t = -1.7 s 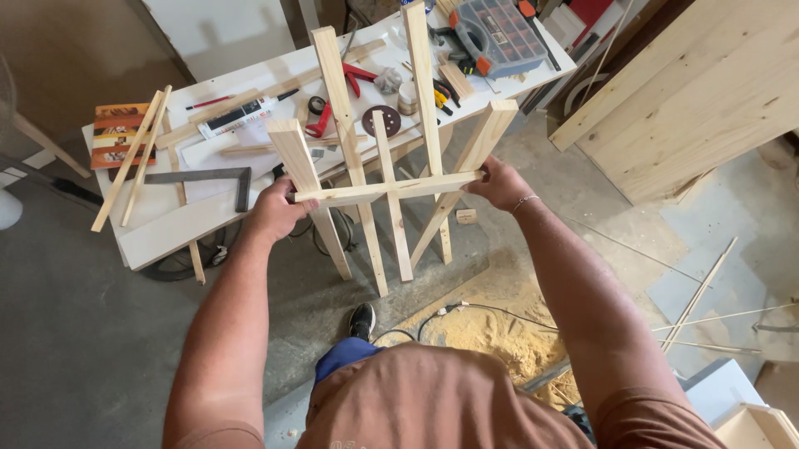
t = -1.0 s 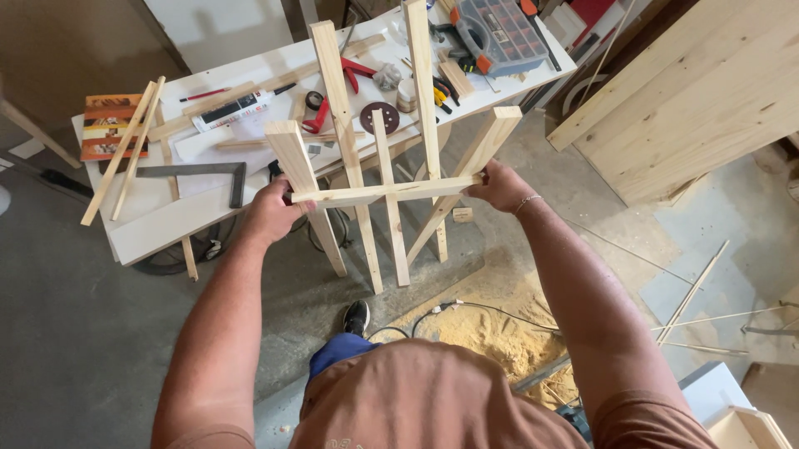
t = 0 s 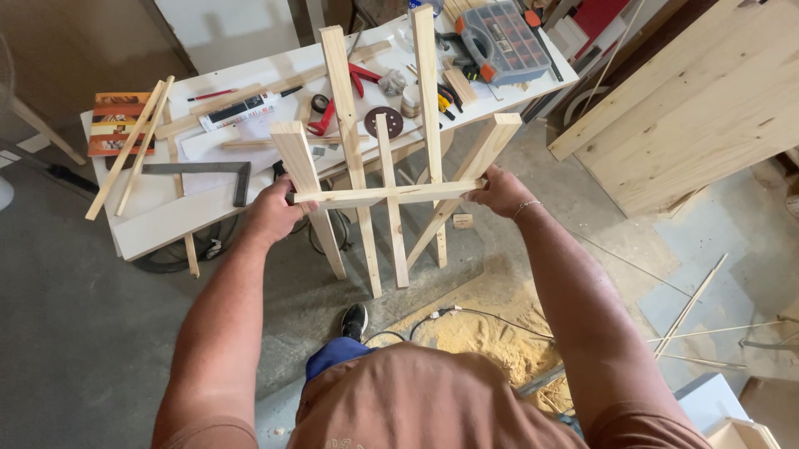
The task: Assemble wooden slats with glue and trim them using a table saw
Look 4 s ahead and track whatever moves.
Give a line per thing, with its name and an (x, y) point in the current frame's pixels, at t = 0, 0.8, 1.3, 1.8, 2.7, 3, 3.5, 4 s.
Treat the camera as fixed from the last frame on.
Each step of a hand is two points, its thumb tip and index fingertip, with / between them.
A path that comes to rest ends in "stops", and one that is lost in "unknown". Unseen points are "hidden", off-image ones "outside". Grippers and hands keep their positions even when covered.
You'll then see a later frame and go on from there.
wooden cross brace: (391, 195) (391, 191) (390, 192) (388, 191) (381, 212) (380, 214) (377, 201) (447, 188)
tapered wooden leg: (313, 203) (315, 205) (314, 205) (312, 206) (307, 180) (301, 169) (300, 149) (313, 126)
tapered wooden leg: (458, 191) (458, 192) (457, 192) (454, 193) (424, 152) (394, 125) (390, 114) (390, 114)
left hand: (318, 202)/(300, 187) (319, 205)/(304, 185) (318, 205)/(303, 185) (316, 204)/(299, 186) (300, 176)/(302, 165) (296, 170)/(300, 159) (295, 151)/(301, 145) (304, 125)/(311, 125)
right hand: (469, 198)/(475, 181) (467, 196)/(476, 179) (467, 197)/(474, 178) (468, 198)/(474, 180) (432, 137)/(434, 136) (400, 105)/(402, 104) (387, 179)/(389, 168) (459, 189)/(457, 185)

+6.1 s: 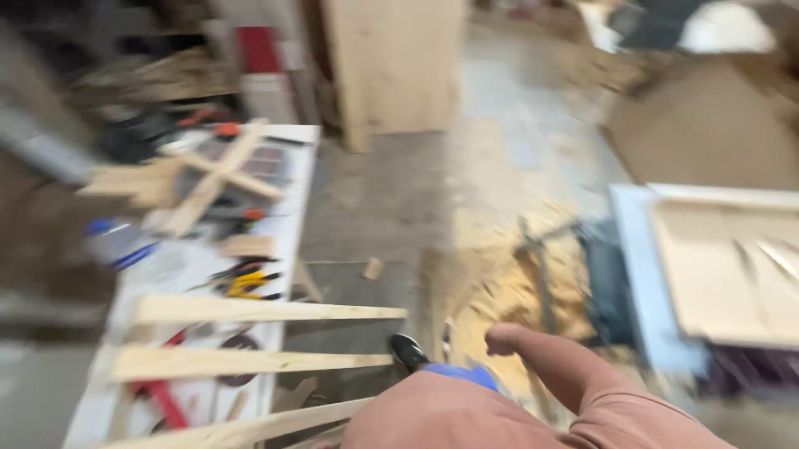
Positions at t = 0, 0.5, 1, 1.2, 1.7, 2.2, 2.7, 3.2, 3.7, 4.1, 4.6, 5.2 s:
short wood offcut: (779, 259) (779, 259) (779, 259) (779, 259) (779, 259) outside outside (751, 267) outside outside outside outside
short wood offcut: hidden (774, 258) (774, 258) (774, 258) (774, 258) (774, 258) (774, 258) (768, 255) outside outside outside outside
tiny square wood chip: hidden (789, 292) (789, 292) (789, 292) (789, 292) (792, 291) (795, 297) (797, 302) outside (786, 307) hidden hidden
right hand: (488, 355)/(494, 350) outside (797, 425)/(795, 414) outside outside outside outside outside/(795, 256) outside outside outside outside

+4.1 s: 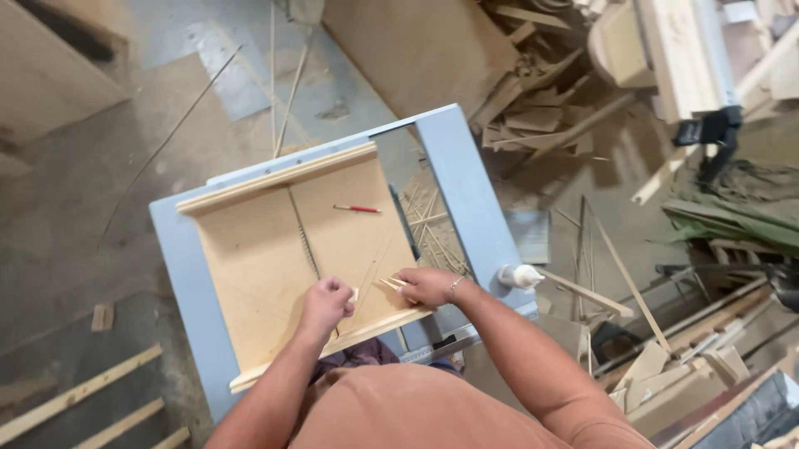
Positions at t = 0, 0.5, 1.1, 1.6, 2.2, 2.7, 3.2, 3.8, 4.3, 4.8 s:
short wood offcut: (392, 287) (419, 307) outside outside hidden hidden hidden hidden hidden hidden
short wood offcut: (398, 281) (421, 303) outside outside hidden hidden hidden hidden hidden hidden
small white glue bottle: (519, 276) (519, 276) (519, 276) (519, 276) (519, 276) (519, 276) (519, 276) (512, 281) (438, 352) (359, 415)
left hand: (349, 292)/(347, 293) (403, 309)/(399, 307) (368, 393)/(368, 388) (319, 376)/(320, 372) (328, 402)/(328, 404) (325, 398)/(324, 403) (300, 383)/(301, 385) (306, 370)/(306, 374) (373, 416)/(376, 352) outside/(348, 444)
right hand: (399, 292)/(402, 292) (404, 313)/(426, 321) outside outside outside (531, 358)/(542, 352) (527, 296)/(538, 294) (545, 295)/(541, 288) (466, 381)/(461, 378) outside

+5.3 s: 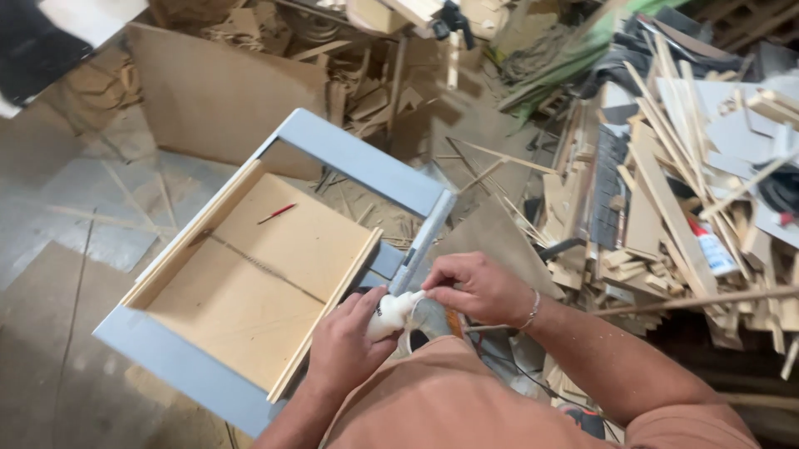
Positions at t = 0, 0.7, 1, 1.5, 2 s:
small white glue bottle: (393, 313) (621, 271) (719, 234) hidden hidden
purple rag: (359, 317) (359, 317) (359, 317) (359, 317) (356, 351)
left hand: (395, 333)/(385, 288) (515, 293)/(514, 295) (519, 287)/(509, 303) (435, 313)/(421, 293) (348, 373)/(341, 373)
right hand: (427, 295)/(428, 292) (638, 270)/(647, 262) (724, 229)/(739, 231) unknown

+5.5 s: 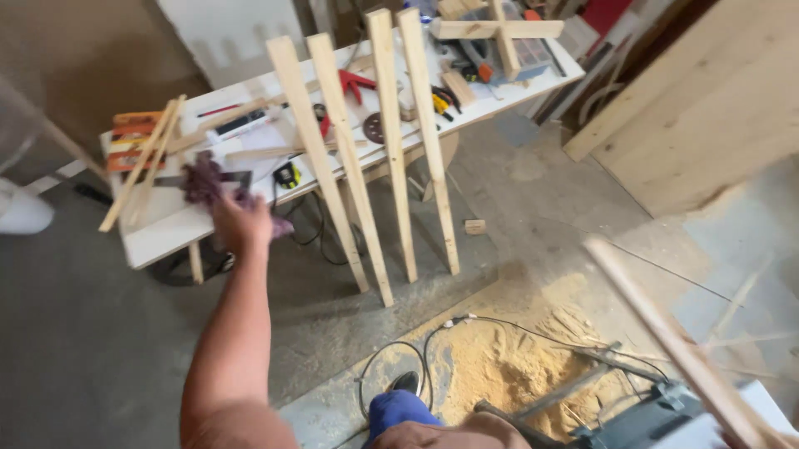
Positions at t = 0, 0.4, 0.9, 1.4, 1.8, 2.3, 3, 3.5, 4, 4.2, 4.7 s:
tapered wooden leg: (320, 162) (320, 162) (320, 162) (320, 162) (320, 162) (318, 161) (312, 195) (314, 202) stops
pine slat: (674, 347) (503, 294) (450, 285) (408, 280) (401, 218) (408, 203) (386, 160) (385, 154) (388, 164) (390, 171) (387, 175)
pine slat: (683, 343) (505, 306) (457, 273) (412, 273) (410, 214) (411, 199) (403, 169) (404, 163) (408, 172) (417, 176) (435, 176)
left hand: (264, 196)/(238, 195) (478, 310)/(483, 279) (430, 300)/(427, 298) (383, 271)/(392, 262) (323, 152)/(305, 137) (310, 117)/(307, 121) (304, 189)/(304, 166) (317, 203)/(309, 178) (311, 205)/(304, 181) (309, 208)/(304, 182) (311, 214)/(304, 183)
right hand: (743, 409)/(713, 418) (600, 316)/(593, 317) (514, 279)/(522, 253) (409, 304)/(413, 282) (417, 255)/(412, 249) (426, 230)/(424, 204) (422, 162)/(403, 148) (419, 148)/(403, 138) (427, 171)/(414, 150) (435, 175)/(424, 157) (456, 168)/(449, 156)

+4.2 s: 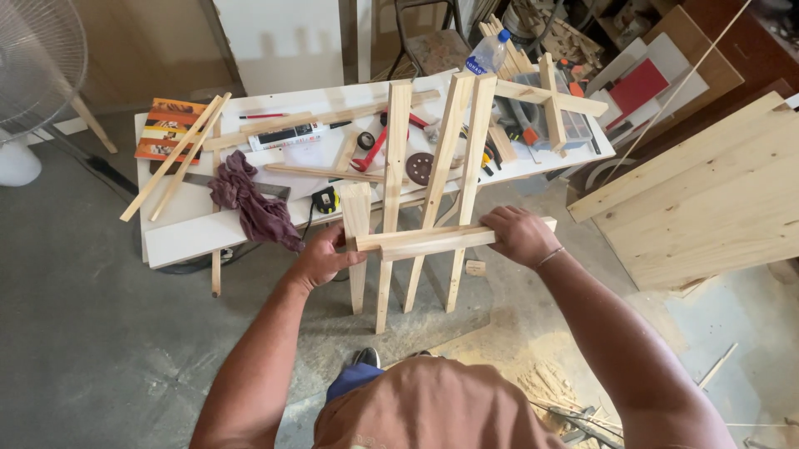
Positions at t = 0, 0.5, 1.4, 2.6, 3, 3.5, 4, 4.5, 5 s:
pine slat: (449, 233) (444, 236) (440, 231) (449, 213) (450, 214) (451, 218) stops
pine slat: (469, 239) (486, 242) (478, 233) (543, 281) (536, 262) (484, 244) (481, 228) (493, 223) (489, 218)
left hand: (369, 260)/(365, 230) (367, 264)/(361, 228) (372, 255)/(364, 234) (374, 242)/(368, 218) (377, 244)/(371, 221) (380, 249)/(373, 224) stops
right hand: (487, 242)/(481, 223) (509, 239)/(505, 227) (499, 225)/(494, 215) (528, 283)/(528, 292) (533, 263)/(523, 259) (468, 236)/(467, 257) (458, 217)/(460, 233) (467, 213)/(469, 227) (461, 210)/(466, 224)

